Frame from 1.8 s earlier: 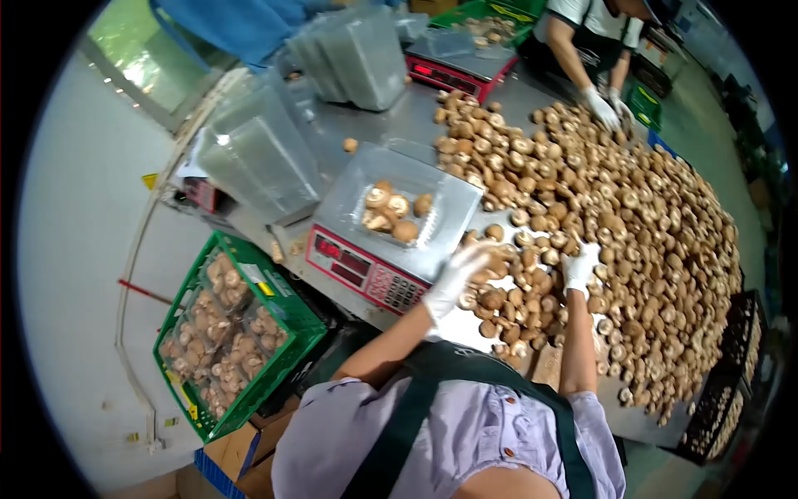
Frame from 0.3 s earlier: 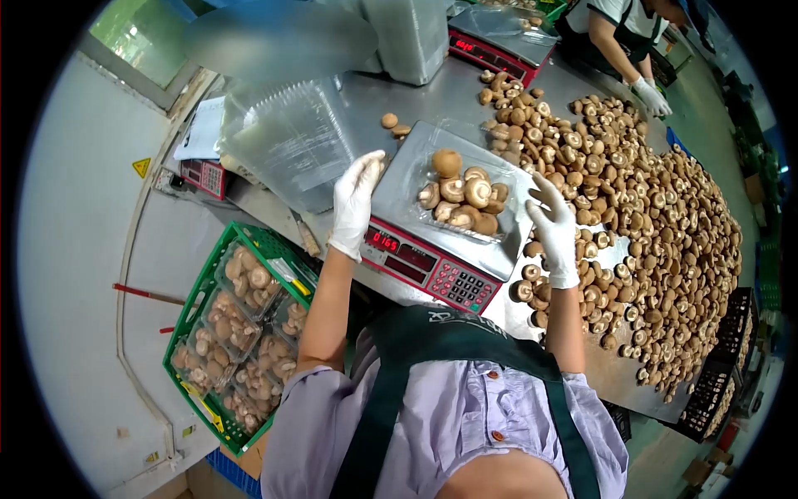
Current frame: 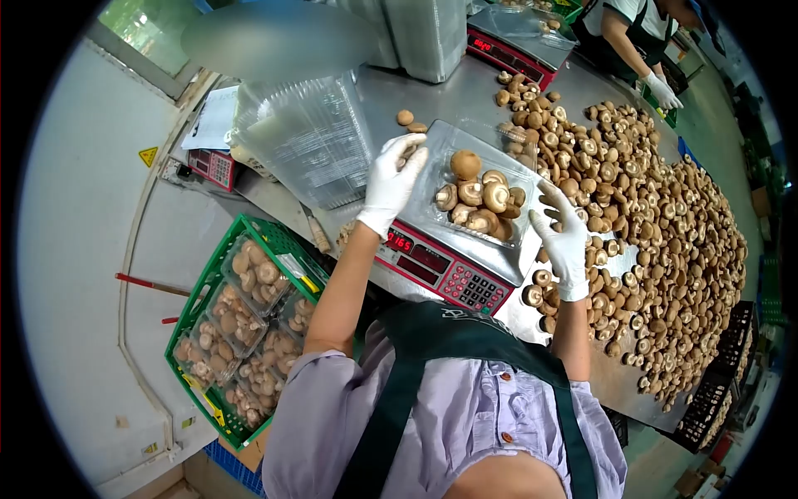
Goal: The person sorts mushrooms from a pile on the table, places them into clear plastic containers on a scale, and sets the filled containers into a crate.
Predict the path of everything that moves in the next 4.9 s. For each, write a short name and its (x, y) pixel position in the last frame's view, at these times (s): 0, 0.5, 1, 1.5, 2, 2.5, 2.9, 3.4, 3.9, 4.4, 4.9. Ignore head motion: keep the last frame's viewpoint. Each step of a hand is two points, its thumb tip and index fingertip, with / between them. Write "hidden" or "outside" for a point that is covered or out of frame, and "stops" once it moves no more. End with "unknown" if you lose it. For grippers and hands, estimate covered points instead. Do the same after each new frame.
clear plastic clamshell container: (480, 200) (480, 201) (486, 204) (487, 221) (494, 223) (492, 224) (490, 224) (495, 225) (494, 225) (484, 222) (493, 223)
brown shiitake mushroom: hidden (513, 190) (528, 194) (578, 211) hidden hidden hidden hidden hidden hidden hidden
brown shiitake mushroom: hidden hidden hidden hidden hidden hidden hidden (624, 167) (551, 184) (507, 205) (509, 209)
left hand: (426, 153)/(424, 140) (456, 171)/(453, 142) (480, 187)/(475, 149) (501, 237)/(500, 201) (501, 233)/(500, 199) (495, 228)/(496, 196) (490, 232)/(491, 199) (493, 221)/(491, 197) (484, 234)/(480, 197) (479, 234)/(483, 199) (467, 216)/(466, 183)
right hand: (531, 214)/(542, 183) (515, 205)/(518, 189) (539, 197)/(533, 177) (575, 212)/(582, 201) (597, 193)/(604, 186) (576, 163)/(586, 148) (594, 170)/(609, 154) (621, 165)/(634, 169) (558, 190)/(560, 171) (510, 215)/(523, 191) (539, 219)/(548, 201)

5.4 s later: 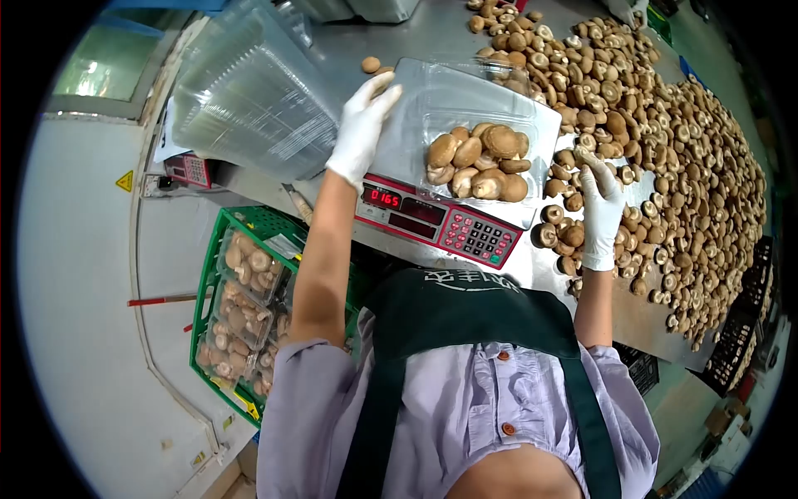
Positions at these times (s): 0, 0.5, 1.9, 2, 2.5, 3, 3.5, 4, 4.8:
clear plastic clamshell container: (478, 162) (479, 161) (468, 204) (460, 215) (322, 274) (300, 318) (306, 313) stops
left hand: (400, 90)/(394, 77) (417, 61)/(418, 57) (431, 214)/(413, 175) (418, 220)/(397, 181) (278, 331)/(263, 266) (276, 320)/(258, 328) (240, 312)/(230, 310) (153, 250)/(144, 242) (207, 113)/(211, 102)
right hand: (584, 168)/(582, 153) (581, 165)/(578, 151) (541, 211)/(540, 193) (536, 206)/(532, 184) (390, 278)/(380, 262) (389, 303)/(382, 296) (442, 390)/(442, 393) unknown

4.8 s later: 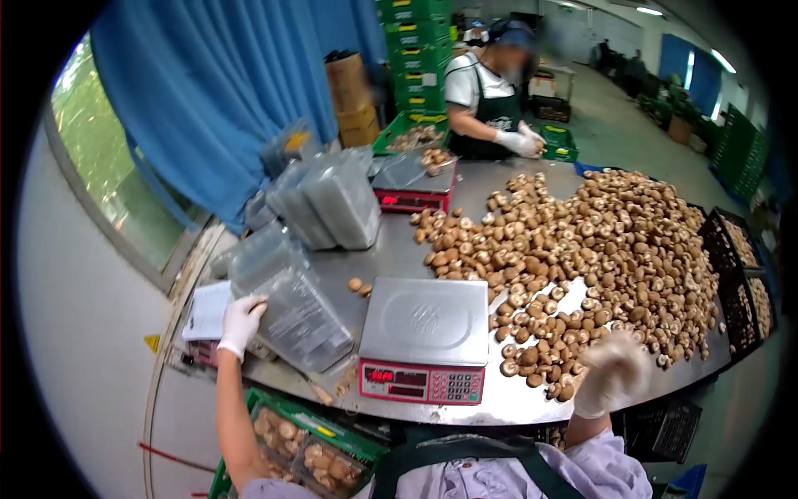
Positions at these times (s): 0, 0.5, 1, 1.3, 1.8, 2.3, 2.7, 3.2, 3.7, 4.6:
clear plastic clamshell container: (297, 318) (294, 310) (340, 276) (425, 322) (425, 309) (415, 306) stops
handful of shiitake mushrooms: hidden hidden hidden hidden hidden hidden (558, 325) (552, 331) (555, 358) (569, 341)
left hand: (262, 307)/(263, 300) (245, 288)/(246, 288) (382, 319)/(397, 302) (427, 346)/(426, 346) (453, 318)/(440, 311) (554, 346)/(557, 331) (555, 331)/(557, 317) (550, 327)/(550, 319) (556, 329)/(564, 338) (574, 351)/(566, 324)
right hand: (605, 370)/(597, 353) (544, 380)/(541, 368) (548, 396)/(544, 387) (577, 397)/(574, 390) (597, 386)/(596, 381) (577, 336)/(576, 336) (589, 318)/(586, 321) (585, 322)/(581, 320) (584, 329)/(583, 328) (603, 324)/(604, 307)

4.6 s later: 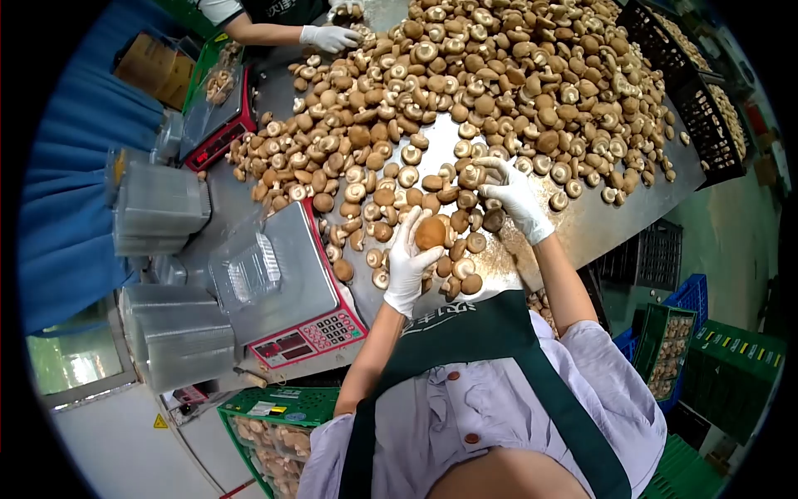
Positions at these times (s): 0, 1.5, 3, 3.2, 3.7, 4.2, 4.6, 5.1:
handful of shiitake mushrooms: (430, 236) (435, 256) (419, 247) (422, 246) (291, 262) (250, 274) (252, 283) (258, 290)
left hand: (442, 249)/(419, 210) (417, 238)/(438, 229) (379, 230)/(423, 214) (381, 227)/(425, 217) (250, 262)/(280, 232) (273, 272)/(257, 262) (272, 280)/(260, 275) (408, 261)/(405, 242)
right hand: (481, 190)/(476, 161) (536, 151)/(545, 126) (440, 212)/(429, 196) (438, 210)/(425, 192) (474, 191)/(467, 173) (461, 208)/(456, 196) (445, 218)/(443, 207) (463, 237)/(460, 214)

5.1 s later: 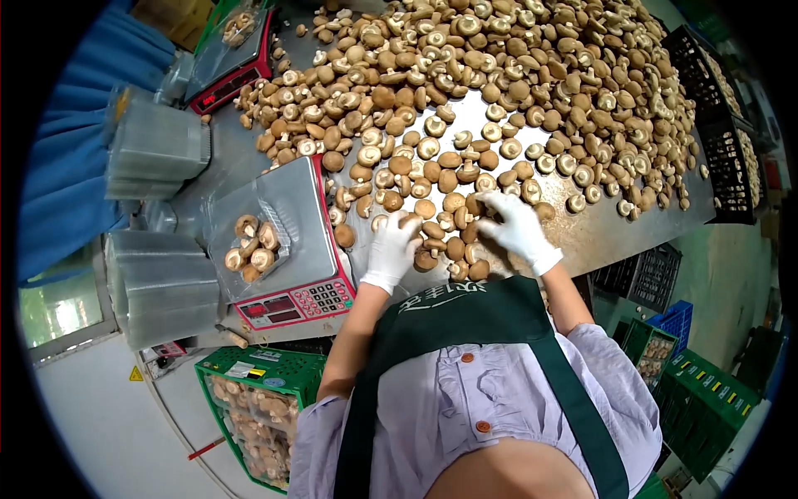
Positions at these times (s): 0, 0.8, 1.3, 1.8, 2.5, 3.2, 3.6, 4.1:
handful of shiitake mushrooms: (411, 226) (428, 234) (434, 233) (401, 246) (397, 235) (420, 234) (402, 225) (407, 222)
left hand: (417, 237)/(417, 216) (424, 208)/(433, 201) (425, 218)/(440, 212) (389, 233)/(395, 223) (375, 213)/(388, 204) (399, 207)/(425, 203) (370, 212)/(393, 192) (377, 213)/(405, 193)
right hand: (479, 222)/(480, 197) (464, 158)/(471, 147) (467, 164)/(466, 157) (420, 195)/(418, 178) (381, 109)/(375, 85) (407, 137)/(409, 126) (397, 100)/(401, 84) (415, 187)/(414, 177)

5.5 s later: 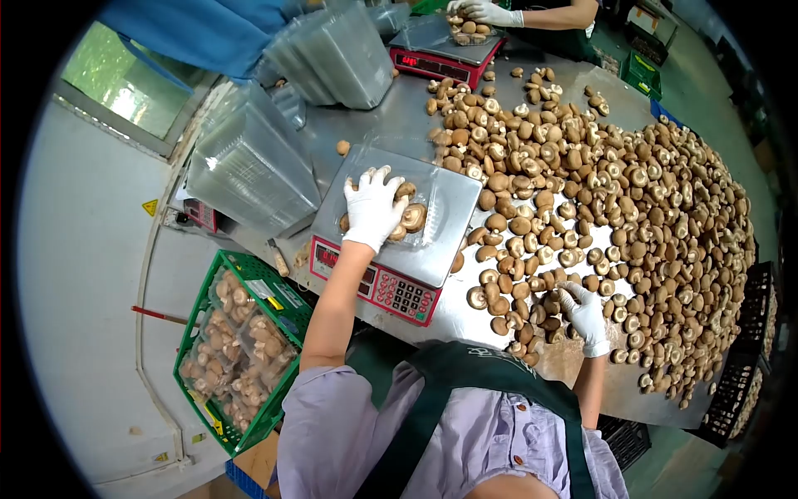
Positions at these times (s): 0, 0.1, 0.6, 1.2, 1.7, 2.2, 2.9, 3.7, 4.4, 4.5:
brown shiitake mushroom: (556, 296) (557, 297) (538, 286) (591, 380) (601, 445) hidden hidden hidden hidden hidden
brown shiitake mushroom: hidden hidden hidden hidden hidden hidden (663, 326) (637, 268) (639, 269) (630, 276)
left hand: (402, 201)/(397, 182) (400, 195)/(395, 179) (427, 204)/(429, 187) (547, 336)/(566, 313) (543, 329)/(557, 316) (545, 328)/(556, 315) (546, 326)/(556, 314) (545, 326)/(555, 314) (551, 312)/(556, 298) (556, 296)/(559, 287)
right hand: (560, 293)/(560, 287) (560, 293)/(561, 286) (546, 287)/(545, 277) (595, 379)/(588, 371) (599, 445)/(614, 453) (655, 356)/(662, 355) (663, 329)/(667, 326) (634, 274)/(638, 273) (632, 274)/(640, 273) (619, 281)/(622, 273)

